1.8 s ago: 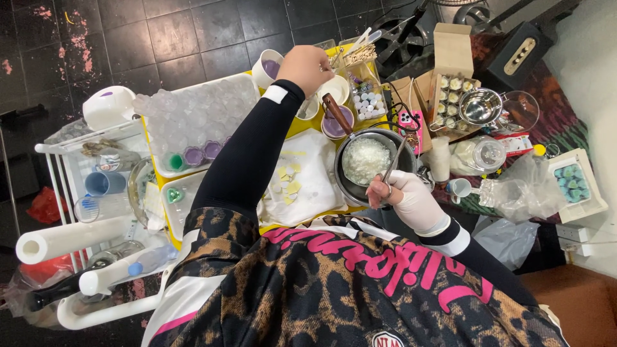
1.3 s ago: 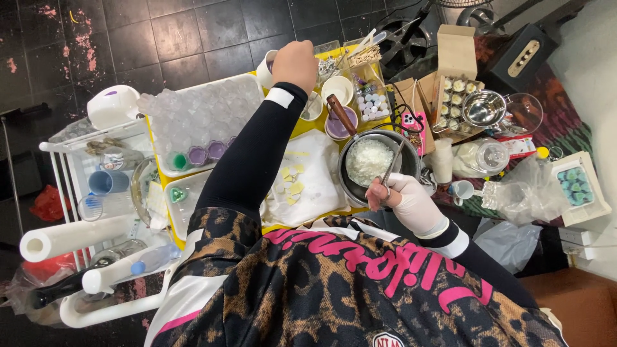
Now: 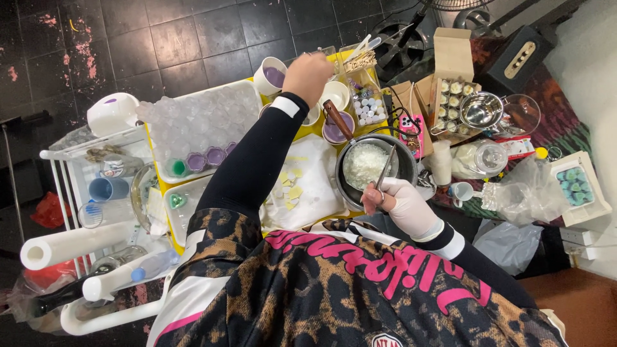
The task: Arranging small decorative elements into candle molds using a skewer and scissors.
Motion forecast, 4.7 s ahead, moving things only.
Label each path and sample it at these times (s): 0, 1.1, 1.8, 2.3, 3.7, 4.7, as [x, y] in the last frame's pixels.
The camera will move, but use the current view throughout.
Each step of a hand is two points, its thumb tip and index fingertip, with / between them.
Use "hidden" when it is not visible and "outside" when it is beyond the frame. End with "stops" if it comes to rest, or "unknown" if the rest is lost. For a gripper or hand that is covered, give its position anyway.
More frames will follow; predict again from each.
metal scissors: [382, 178] [386, 181] [386, 181] [395, 182] stops
empty white paper cup: [335, 95] [335, 95] [333, 86] [357, 81] [367, 101] [367, 101]
left hand: [321, 74]/[325, 74] [315, 105]/[316, 108] [316, 97]/[319, 97] [335, 90]/[338, 90] [326, 102]/[329, 99] [324, 101]/[325, 100]
right hand: [369, 191]/[365, 202] [372, 194]/[369, 204] [371, 195]/[369, 205] [380, 197]/[374, 205] stops

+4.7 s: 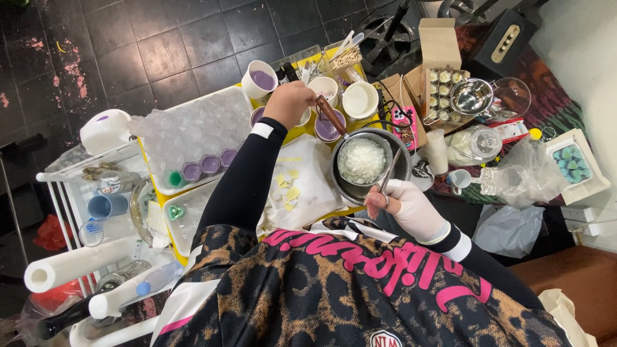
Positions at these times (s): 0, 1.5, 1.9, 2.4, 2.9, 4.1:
metal scissors: [387, 179] [361, 188] [351, 193] [341, 192] [319, 204] [344, 203]
small cup of colorful decorations: [302, 116] [243, 178] [254, 177] [230, 190] [277, 178] [277, 178]
left hand: [311, 103]/[311, 102] [269, 184]/[269, 181] [280, 178]/[283, 173] [265, 174]/[268, 167] [273, 196]/[276, 179] [313, 150]/[313, 151]
right hand: [373, 196]/[370, 204] [349, 203]/[350, 213] [340, 211]/[341, 219] [331, 210]/[333, 219] [311, 216]/[315, 228] [336, 210]/[335, 217]

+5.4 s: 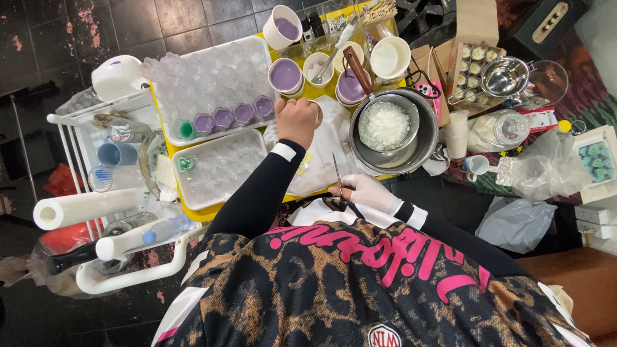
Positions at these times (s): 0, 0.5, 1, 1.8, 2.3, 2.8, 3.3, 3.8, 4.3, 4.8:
left hand: [310, 114]/[312, 116] [309, 113]/[313, 114] [313, 152]/[309, 151] [305, 115]/[305, 118] [309, 115]/[310, 119] [308, 119]/[311, 118] [309, 121]/[308, 121] [319, 158]/[316, 159] [314, 161]/[314, 161] [302, 159]/[310, 149]

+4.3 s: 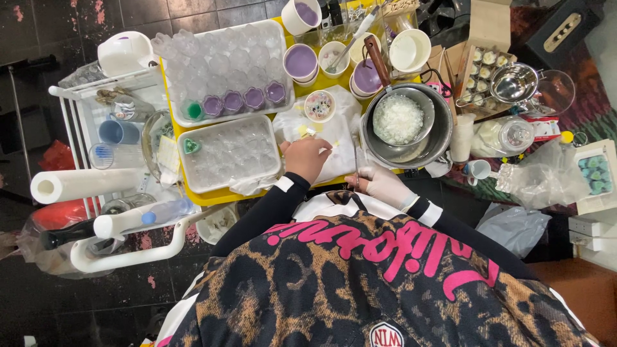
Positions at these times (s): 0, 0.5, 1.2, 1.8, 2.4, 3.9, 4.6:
metal scissors: [356, 167] [351, 166] [343, 161] [347, 161] [347, 162] [344, 153] [345, 149]
small pale yellow wax piece: [323, 150] [319, 144] [314, 133] hidden hidden [333, 116] [335, 121]
left hand: [327, 152]/[327, 151] [316, 149]/[324, 139] [308, 134]/[313, 136] [305, 109]/[313, 112] [320, 111]/[303, 107] [329, 122]/[330, 115] [330, 124]/[331, 118]
right hand: [348, 181]/[353, 187] [343, 181]/[348, 188] [335, 174]/[338, 183] [340, 175]/[343, 183] [340, 176]/[342, 181] [339, 163]/[343, 174] [338, 162]/[344, 172]

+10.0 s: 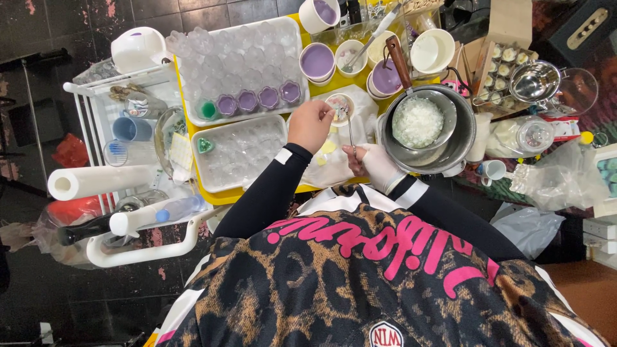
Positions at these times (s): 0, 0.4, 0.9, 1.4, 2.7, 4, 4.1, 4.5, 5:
metal scissors: [351, 141] [351, 142] [347, 145] [343, 152] [345, 148] [347, 150] [347, 150] [349, 147] [343, 155]
left hand: [333, 113]/[328, 113] [332, 107]/[329, 106] [310, 130]/[312, 109] [312, 127]/[313, 121] [335, 127]/[320, 106] [340, 125]/[330, 100] [341, 125]/[331, 100] [343, 120]/[332, 97] [337, 108]/[333, 93]
right hand: [346, 146]/[356, 161] [345, 151]/[357, 166] [342, 155]/[352, 169] [338, 164]/[347, 176] [338, 159]/[347, 170] [339, 160]/[351, 172] [339, 159]/[351, 172] [341, 157]/[356, 170] [335, 164]/[340, 178]

